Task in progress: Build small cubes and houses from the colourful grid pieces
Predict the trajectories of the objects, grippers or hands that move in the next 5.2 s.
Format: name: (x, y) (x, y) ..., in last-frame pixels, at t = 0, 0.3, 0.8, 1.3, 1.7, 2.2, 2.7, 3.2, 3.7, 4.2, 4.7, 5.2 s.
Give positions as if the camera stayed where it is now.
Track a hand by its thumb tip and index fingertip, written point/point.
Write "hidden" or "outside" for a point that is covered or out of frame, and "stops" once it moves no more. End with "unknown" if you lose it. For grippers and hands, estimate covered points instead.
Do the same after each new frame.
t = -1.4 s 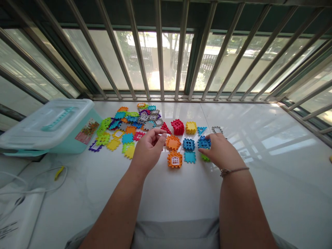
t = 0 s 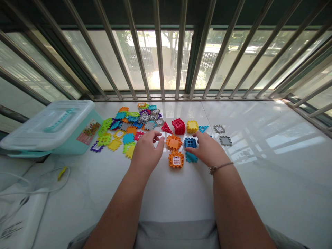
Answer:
white window grid piece: (160, 138) (154, 139) (148, 141) (162, 147) stops
lime green window grid piece: (128, 148) (136, 145) (145, 142) (147, 142) (148, 143) (149, 143) (149, 143) hidden hidden hidden (152, 146) (151, 144)
pink square grid piece: (139, 136) (142, 135) (145, 132) (146, 133) (146, 134) (154, 139) (154, 141) (157, 142) stops
turquoise solid square piece: (129, 138) (129, 138) (129, 137) (132, 140) (132, 139) (142, 136) stops
left hand: (163, 137)/(161, 137) (147, 138)/(141, 134) (144, 145)/(144, 140) (150, 144)/(150, 142) (149, 146)/(145, 141) (151, 147)/(149, 145) (151, 147)/(147, 143) (150, 148)/(148, 144) (150, 148)/(150, 146) (151, 148)/(150, 148) (151, 145)/(150, 146) (153, 143)/(151, 143)
right hand: (187, 148)/(193, 138) (187, 142)/(192, 136) (187, 139)/(189, 135) (184, 138)/(186, 135) (183, 139)/(184, 136) (182, 141)/(182, 137) (181, 141)/(181, 138) (179, 142)/(180, 140) (178, 144)/(179, 141) stops

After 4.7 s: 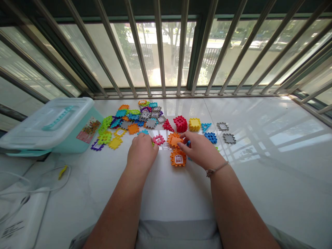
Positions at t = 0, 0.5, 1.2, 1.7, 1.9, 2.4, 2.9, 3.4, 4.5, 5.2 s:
lime green window grid piece: (153, 144) (152, 142) (157, 137) (169, 139) (171, 139) (172, 139) (175, 139) (178, 139) stops
left hand: (153, 143)/(151, 144) (154, 141)/(153, 141) (162, 136)/(160, 134) (173, 137)/(168, 136) (174, 136)/(169, 135) (175, 137)/(171, 135) (175, 138)/(173, 137) (181, 144)/(177, 133) (187, 151)/(180, 129) (189, 154)/(180, 130)
right hand: (179, 144)/(180, 141) (179, 143)/(180, 140) (178, 140)/(179, 137) (171, 144)/(174, 135) (171, 143)/(173, 137) (169, 146)/(171, 139) (168, 149)/(173, 138) (178, 129)/(177, 135) (184, 121)/(173, 133) (183, 122)/(176, 133)

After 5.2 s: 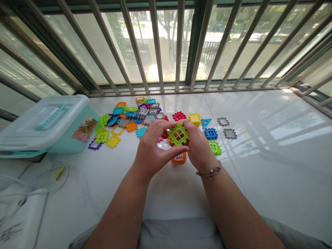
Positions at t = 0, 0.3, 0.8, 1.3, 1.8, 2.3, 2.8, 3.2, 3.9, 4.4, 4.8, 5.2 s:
left hand: (189, 150)/(179, 125) (189, 148)/(177, 125) (189, 146)/(176, 125) (187, 143)/(176, 125) (185, 142)/(176, 125) (185, 142)/(177, 125) stops
right hand: (183, 117)/(175, 129) (182, 117)/(182, 134) (182, 118)/(183, 136) (183, 119)/(183, 136) (181, 119)/(185, 138) (180, 118)/(184, 137) (179, 118)/(185, 138) (179, 118)/(182, 137) stops

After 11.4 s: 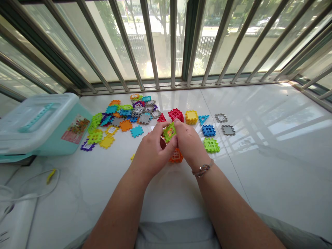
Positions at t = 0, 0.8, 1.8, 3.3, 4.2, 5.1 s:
left hand: (177, 137)/(173, 127) (176, 137)/(173, 127) (176, 137)/(173, 127) (176, 137)/(171, 125) (174, 139)/(171, 121) (175, 140)/(168, 118)

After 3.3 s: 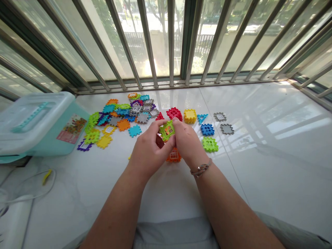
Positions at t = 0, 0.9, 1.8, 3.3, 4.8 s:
left hand: (174, 137)/(169, 124) (172, 138)/(169, 120) (173, 139)/(165, 117) stops
right hand: (172, 118)/(174, 135) (169, 118)/(171, 135) (175, 113)/(171, 135) (173, 114)/(168, 135) (173, 112)/(166, 134)

